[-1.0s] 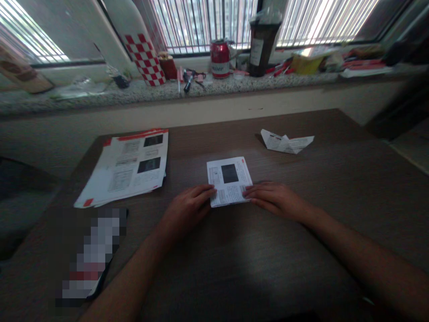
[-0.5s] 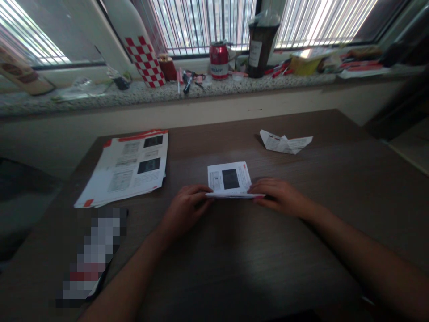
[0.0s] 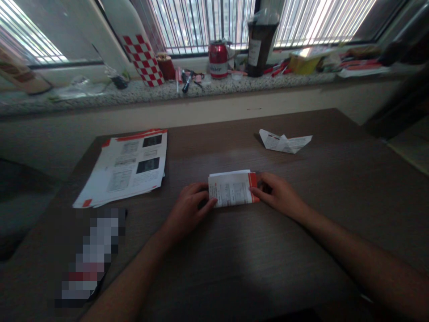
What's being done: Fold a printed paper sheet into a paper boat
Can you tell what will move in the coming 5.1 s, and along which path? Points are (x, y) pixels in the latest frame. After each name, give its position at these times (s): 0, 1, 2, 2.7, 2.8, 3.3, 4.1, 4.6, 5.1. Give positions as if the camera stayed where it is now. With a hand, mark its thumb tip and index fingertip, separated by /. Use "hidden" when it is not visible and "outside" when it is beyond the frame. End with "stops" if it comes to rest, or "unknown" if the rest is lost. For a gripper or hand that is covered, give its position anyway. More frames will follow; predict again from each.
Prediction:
printed paper sheet with red stripe: (233, 190) (236, 197) (235, 201) stops
left hand: (215, 200)/(213, 205) (215, 197)/(216, 194) (213, 196)/(215, 188) (212, 192)/(212, 187) stops
right hand: (252, 189)/(253, 188) (250, 188)/(246, 183) (249, 191)/(246, 180) (252, 183)/(253, 184) stops

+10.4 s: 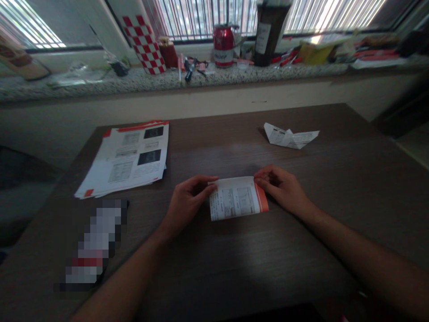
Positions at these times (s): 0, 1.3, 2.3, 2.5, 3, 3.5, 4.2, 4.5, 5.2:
printed paper sheet with red stripe: (238, 198) (237, 203) (245, 216) (244, 214) (244, 210) (245, 204) (247, 196) (247, 197) (248, 187)
left hand: (216, 186)/(217, 180) (216, 189)/(221, 183) (226, 192)/(227, 191) (226, 193)/(225, 197) (224, 192)/(225, 196) (224, 193)/(222, 198) (222, 192)/(222, 196) (223, 191)/(222, 195) (222, 191)/(217, 187)
right hand: (256, 180)/(256, 178) (254, 184)/(251, 180) (247, 199)/(246, 204) (247, 197)/(246, 203) (249, 192)/(248, 199) (251, 187)/(250, 194) (254, 181)/(253, 188) (254, 181)/(253, 188) (259, 174)/(257, 179)

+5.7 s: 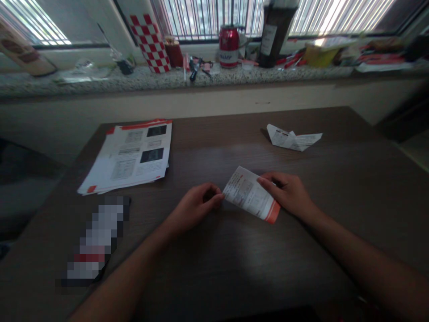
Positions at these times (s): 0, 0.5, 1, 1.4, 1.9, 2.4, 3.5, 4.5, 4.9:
printed paper sheet with red stripe: (251, 194) (250, 192) (250, 191) (247, 193) (244, 199) (250, 219) (249, 217) (241, 228) (241, 228)
left hand: (223, 196)/(221, 201) (226, 191)/(225, 194) (225, 191)/(221, 202) (223, 188)/(223, 192) (222, 188)/(224, 180) (230, 199)/(236, 189) (227, 188)/(230, 191) (226, 193)/(227, 197) (229, 191)/(230, 192)
right hand: (259, 180)/(257, 185) (260, 178)/(258, 184) (260, 177)/(258, 184) (257, 180)/(255, 187) (253, 188)/(250, 191) (252, 188)/(251, 194) (253, 184)/(249, 189) (248, 194)/(245, 203) (248, 194)/(244, 200)

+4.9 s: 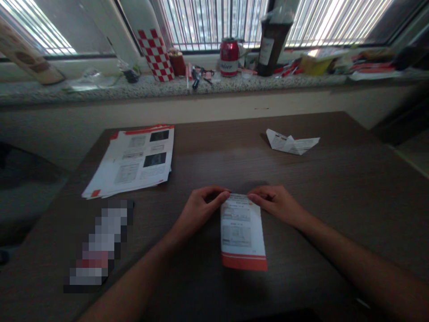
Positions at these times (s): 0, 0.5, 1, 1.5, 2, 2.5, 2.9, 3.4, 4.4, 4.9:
printed paper sheet with red stripe: (243, 230) (241, 238) (241, 226) (239, 228) (236, 222) (237, 221) (237, 221) (237, 222) (238, 230) (238, 221)
left hand: (230, 194)/(232, 195) (234, 199)/(234, 203) (229, 193)/(232, 201) (228, 193)/(229, 199) (223, 189)/(224, 194) (223, 189)/(225, 193) (224, 189)/(225, 194) (223, 189)/(224, 193) (229, 197)/(233, 189) (225, 192)/(226, 188)
right hand: (249, 197)/(246, 203) (243, 205)/(242, 211) (249, 197)/(247, 204) (250, 196)/(245, 203) (249, 201)/(245, 200) (249, 200)/(247, 200) (250, 199)/(247, 199) (250, 197)/(246, 199) (249, 200)/(244, 205) (251, 195)/(245, 187)

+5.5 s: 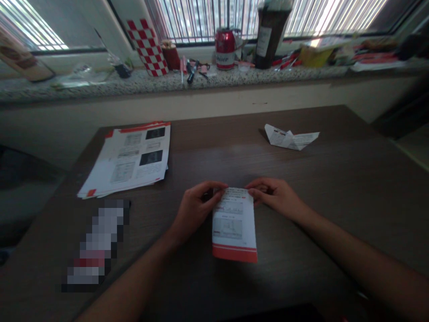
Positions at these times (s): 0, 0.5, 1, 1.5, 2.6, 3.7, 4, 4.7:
printed paper sheet with red stripe: (234, 223) (236, 233) (236, 235) (236, 230) (237, 216) (240, 213) (240, 209) (243, 203)
left hand: (223, 192)/(227, 189) (229, 200)/(233, 198) (230, 201)/(236, 200) (228, 196)/(230, 187) (224, 190)/(226, 195) (226, 192)/(227, 198) stops
right hand: (248, 193)/(245, 191) (245, 199)/(242, 198) (245, 200)/(242, 200) (245, 198)/(244, 205) (251, 189)/(249, 197) (253, 186)/(250, 193) (254, 183)/(251, 191) (258, 179)/(255, 186)

